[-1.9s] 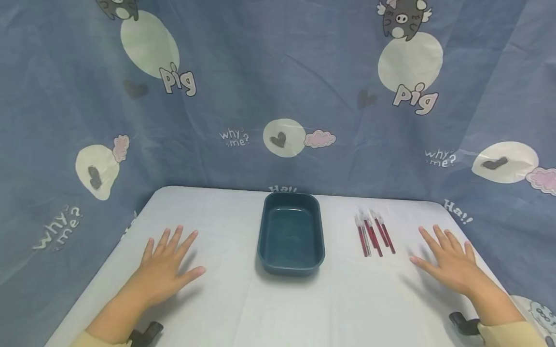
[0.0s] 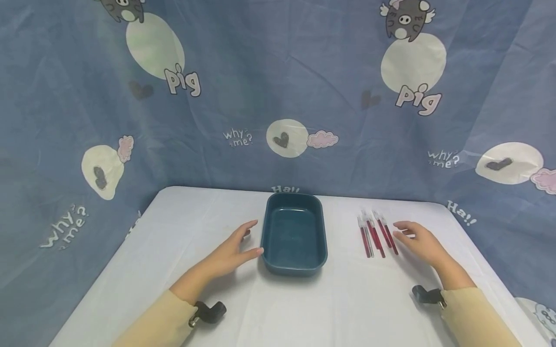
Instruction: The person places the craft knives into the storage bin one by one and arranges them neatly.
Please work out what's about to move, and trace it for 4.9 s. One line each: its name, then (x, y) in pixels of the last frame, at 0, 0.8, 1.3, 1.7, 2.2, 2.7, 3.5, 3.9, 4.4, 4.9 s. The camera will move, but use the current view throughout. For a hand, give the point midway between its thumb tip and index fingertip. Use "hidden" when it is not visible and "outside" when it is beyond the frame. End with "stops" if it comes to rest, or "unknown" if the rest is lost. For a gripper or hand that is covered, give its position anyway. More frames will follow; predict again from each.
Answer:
red craft knife with clear cap: (390, 236) (390, 236) (391, 237) (391, 236) (391, 235) (392, 234) (394, 230) (390, 224) (374, 216) (345, 215)
right hand: (384, 228) (379, 229) (376, 230) (377, 231) (378, 231) (380, 229) (380, 225) (376, 217) (361, 211) (334, 210)

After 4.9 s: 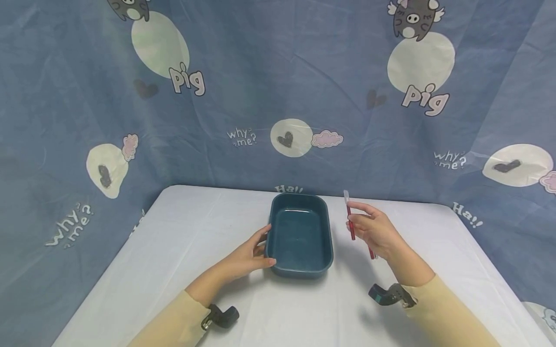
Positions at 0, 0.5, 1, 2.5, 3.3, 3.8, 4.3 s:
red craft knife with clear cap: (350, 216) (324, 211) (298, 216) (281, 232) (277, 236) stops
right hand: (339, 210) (314, 207) (289, 212) (272, 227) (272, 228) (273, 224) (277, 218)

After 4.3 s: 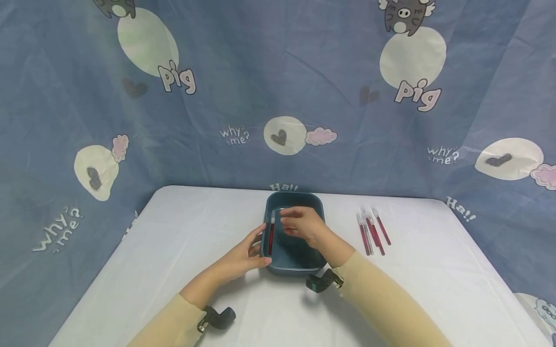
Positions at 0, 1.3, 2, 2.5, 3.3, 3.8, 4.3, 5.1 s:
right hand: (272, 217) (338, 216) (371, 215) (371, 218) (369, 224) (371, 223) (374, 220) (368, 213)

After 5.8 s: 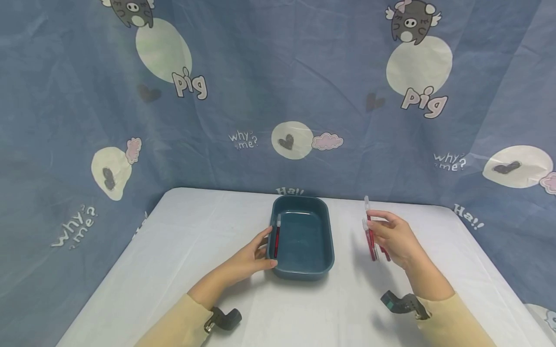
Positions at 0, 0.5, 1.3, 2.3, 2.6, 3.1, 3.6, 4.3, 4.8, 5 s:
red craft knife with clear cap: (370, 222) (349, 223) (315, 221) (287, 229) (285, 232) (285, 233) (284, 233) stops
right hand: (356, 218) (337, 219) (304, 216) (276, 223) (275, 227) (275, 228) stops

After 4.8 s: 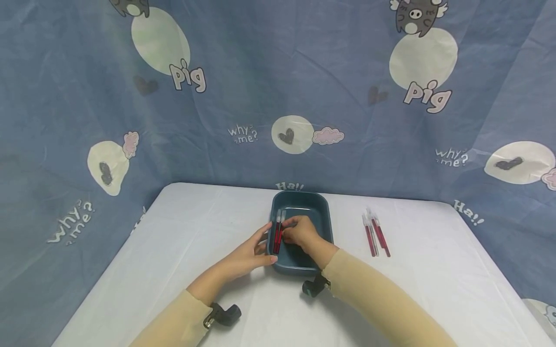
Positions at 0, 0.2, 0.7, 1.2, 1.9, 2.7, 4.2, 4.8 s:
right hand: (274, 230) (275, 228) (280, 217) (301, 210) (349, 209) (371, 220) (370, 232) (373, 228)

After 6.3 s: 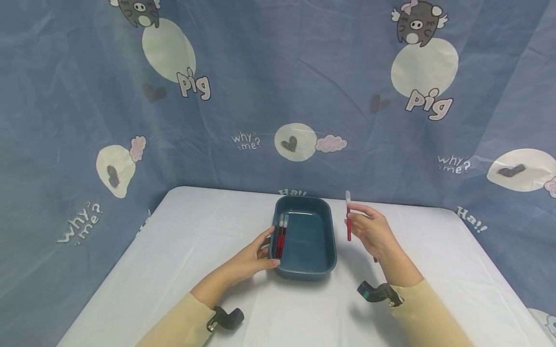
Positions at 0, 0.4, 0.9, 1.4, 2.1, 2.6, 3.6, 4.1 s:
red craft knife with clear cap: (348, 217) (331, 216) (311, 219) (299, 227) (294, 237) (292, 237) stops
right hand: (338, 210) (319, 209) (301, 213) (289, 221) (285, 231) (284, 234) stops

